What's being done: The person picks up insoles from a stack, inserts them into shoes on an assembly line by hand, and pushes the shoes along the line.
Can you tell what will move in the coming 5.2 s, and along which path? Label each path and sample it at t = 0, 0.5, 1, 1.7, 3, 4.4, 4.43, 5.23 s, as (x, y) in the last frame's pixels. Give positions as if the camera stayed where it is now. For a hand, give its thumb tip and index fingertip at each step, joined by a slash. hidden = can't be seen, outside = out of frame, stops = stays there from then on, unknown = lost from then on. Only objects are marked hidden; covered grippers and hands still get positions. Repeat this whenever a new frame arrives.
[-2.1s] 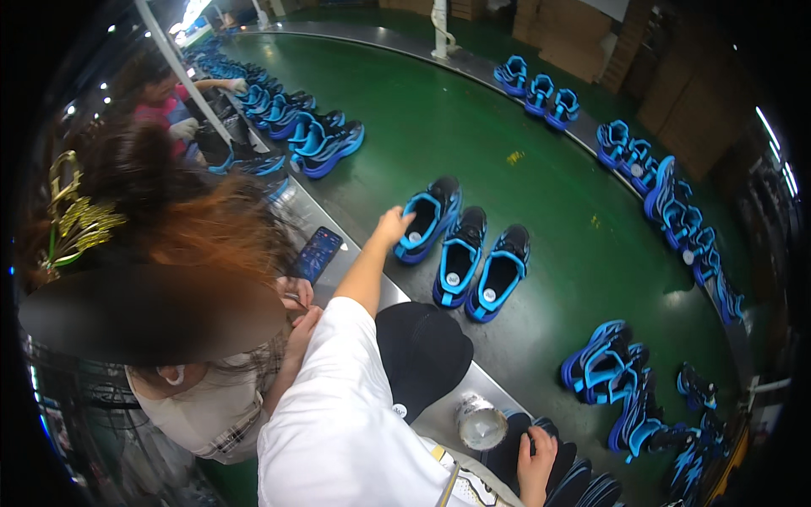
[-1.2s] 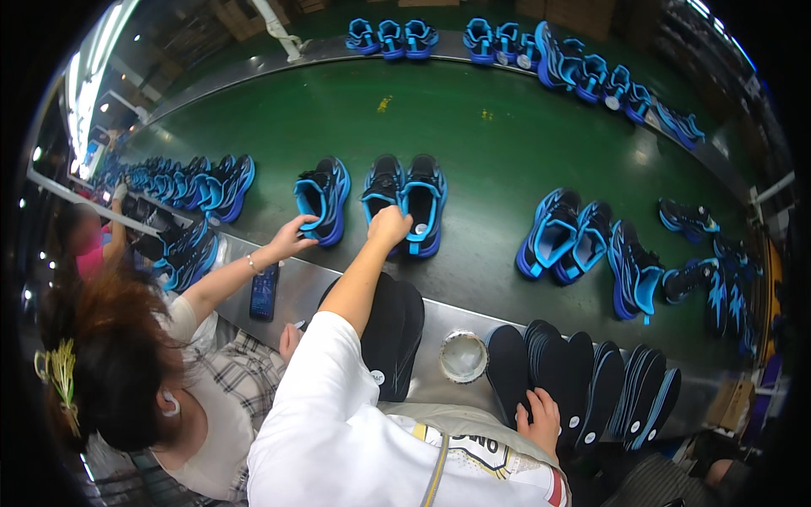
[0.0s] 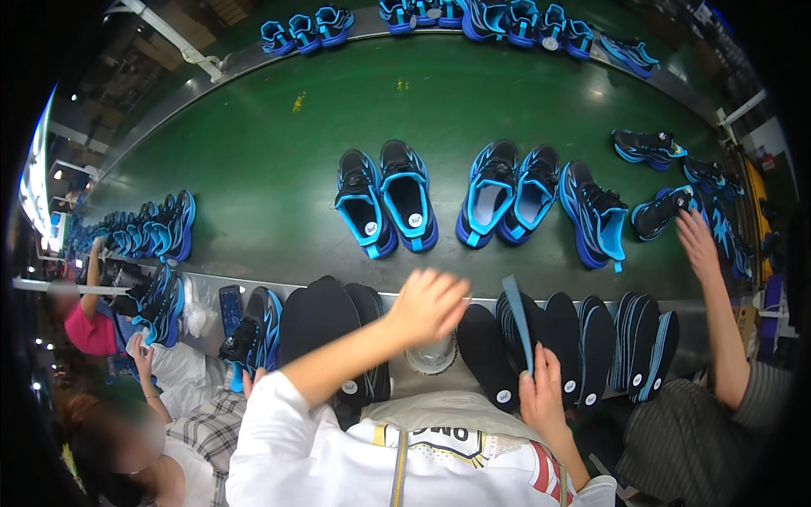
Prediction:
black and blue sneaker: (487, 193) (506, 183) (504, 212) (501, 209) (512, 216) stops
black and blue sneaker: (530, 194) (530, 194) (530, 194) (530, 194) (530, 194) (530, 194) (530, 194) (547, 218)
black insole with blue underside: (518, 324) (599, 254) (522, 220) (518, 211) hidden (528, 225) stops
black insole with blue underside: hidden hidden hidden hidden (570, 351) (579, 349) (580, 349) (570, 251)
left hand: (462, 310)/(468, 286) (547, 242)/(552, 207) (508, 175)/(501, 179) (515, 177)/(499, 175) (503, 183)/(491, 168) (462, 131)/(458, 138) (468, 131)/(462, 138) (556, 181)/(546, 181)
right hand: (524, 379)/(540, 347) (607, 298)/(612, 293) (538, 242)/(542, 243) (514, 222)/(518, 221) (518, 244)/(517, 242) (574, 392)/(595, 356) (574, 392)/(596, 357) (577, 248)/(579, 250)

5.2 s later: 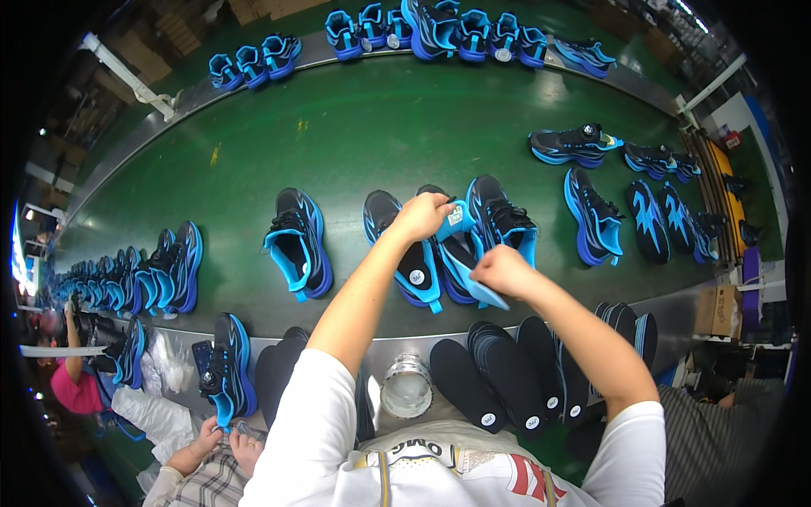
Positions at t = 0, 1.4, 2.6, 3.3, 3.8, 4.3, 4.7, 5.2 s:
black and blue sneaker: (502, 222) (502, 222) (502, 222) (502, 222) (500, 236) (520, 245) stops
black insole with blue underside: (473, 279) (457, 258) (472, 279) (464, 262) stops
black insole with blue underside: hidden hidden (536, 354) (550, 374) (564, 260) (530, 253) stops
left hand: (452, 206)/(444, 206) (451, 220)/(439, 227) (456, 264)/(455, 254) (417, 152)/(417, 157) (519, 216)/(504, 206) (526, 215)/(508, 227) (527, 217)/(506, 222) (527, 216)/(506, 229)
right hand: (477, 276)/(482, 278) (458, 277)/(462, 272) (489, 339)/(486, 319) (494, 411)/(510, 390) (581, 307)/(586, 298) (545, 275)/(543, 272) (529, 272)/(538, 260) (526, 267)/(526, 266)

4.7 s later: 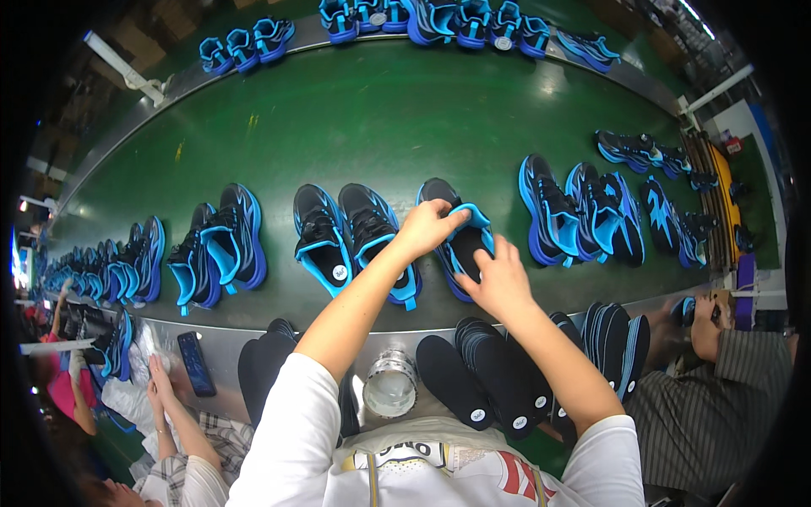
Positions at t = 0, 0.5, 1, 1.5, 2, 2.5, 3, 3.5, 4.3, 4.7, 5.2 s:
black and blue sneaker: (549, 210) (549, 210) (549, 210) (549, 210) (549, 210) (549, 210) (549, 210) (551, 211) (524, 241) stops
black insole with blue underside: (468, 247) (471, 244) (468, 245) (467, 246) (473, 253) (473, 274) (467, 251) stops
black insole with blue underside: hidden hidden hidden hidden hidden hidden (532, 371) (607, 355) (532, 245) (537, 251) (530, 245)
left hand: (465, 210)/(447, 214) (466, 208)/(446, 222) (465, 209)/(447, 218) (466, 226)/(461, 210) (463, 229)/(460, 218) (460, 270)/(460, 264) (471, 172)/(461, 183) (564, 205)/(559, 187) (531, 203)/(515, 215) (544, 217)/(523, 217) (538, 221)/(523, 216)
right hand: (465, 271)/(478, 257) (470, 263)/(472, 262) (469, 270)/(470, 269) (484, 279)/(476, 271) (468, 290)/(490, 295) (491, 334)/(490, 320) (528, 409)/(545, 378) (612, 371)/(611, 370) (534, 264)/(535, 262) (548, 280)/(551, 273) (531, 255)/(532, 252)

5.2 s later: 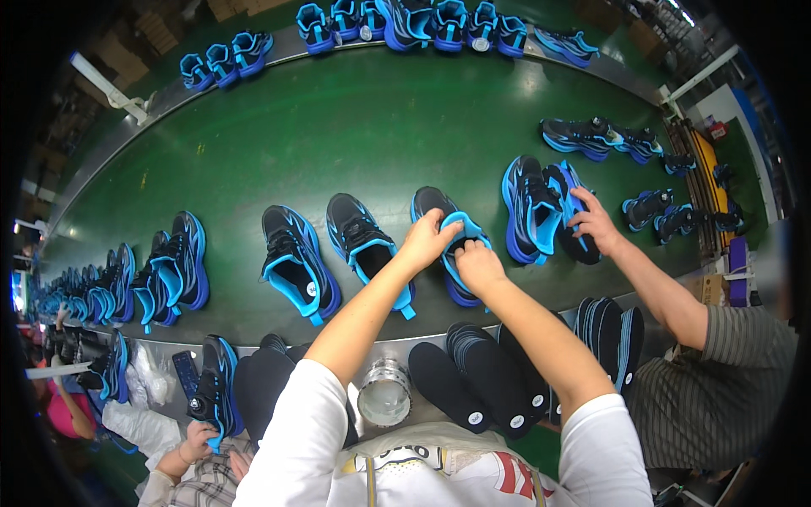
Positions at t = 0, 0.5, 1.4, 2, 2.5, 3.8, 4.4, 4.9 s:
black and blue sneaker: (530, 209) (530, 209) (530, 209) (530, 209) (530, 209) (520, 232) (521, 236) (520, 240)
black insole with blue underside: (461, 251) (460, 253) (470, 275) (467, 267) (477, 264) stops
black insole with blue underside: hidden hidden hidden (516, 377) (523, 371) (529, 234) (526, 235) (525, 245)
left hand: (460, 226)/(446, 222) (456, 229)/(451, 217) (448, 260)/(458, 247) (438, 229)/(435, 224) (442, 200)/(434, 207) (532, 196)/(512, 212) (537, 203)/(518, 212) (537, 209)/(518, 217)
right hand: (460, 262)/(464, 258) (462, 276)/(463, 268) (480, 329)/(478, 312) (467, 413)/(467, 393) (471, 418)/(488, 393) (527, 247)/(529, 246) (526, 250)/(525, 251) (527, 266)/(525, 263)

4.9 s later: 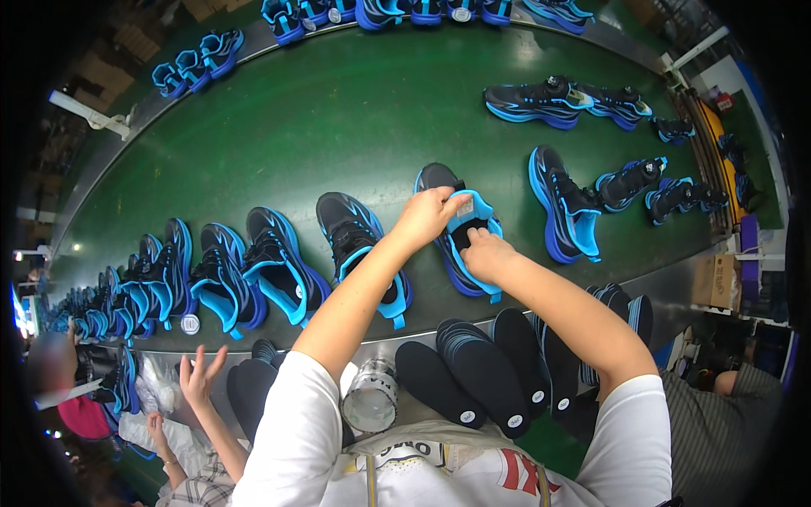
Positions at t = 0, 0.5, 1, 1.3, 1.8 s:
black and blue sneaker: (457, 232) (458, 233) (457, 231) (455, 229) (434, 233)
black insole with blue underside: (469, 236) (469, 234) (470, 246) (469, 253) (442, 250)
left hand: (468, 197)/(449, 206) (468, 199)/(461, 192) (462, 220)/(457, 192) (460, 227)/(454, 214) (421, 216)/(419, 205)
right hand: (470, 260)/(472, 256) (476, 270)/(470, 262) (466, 280)/(482, 283) (484, 298)/(488, 290) (462, 293)/(467, 274)

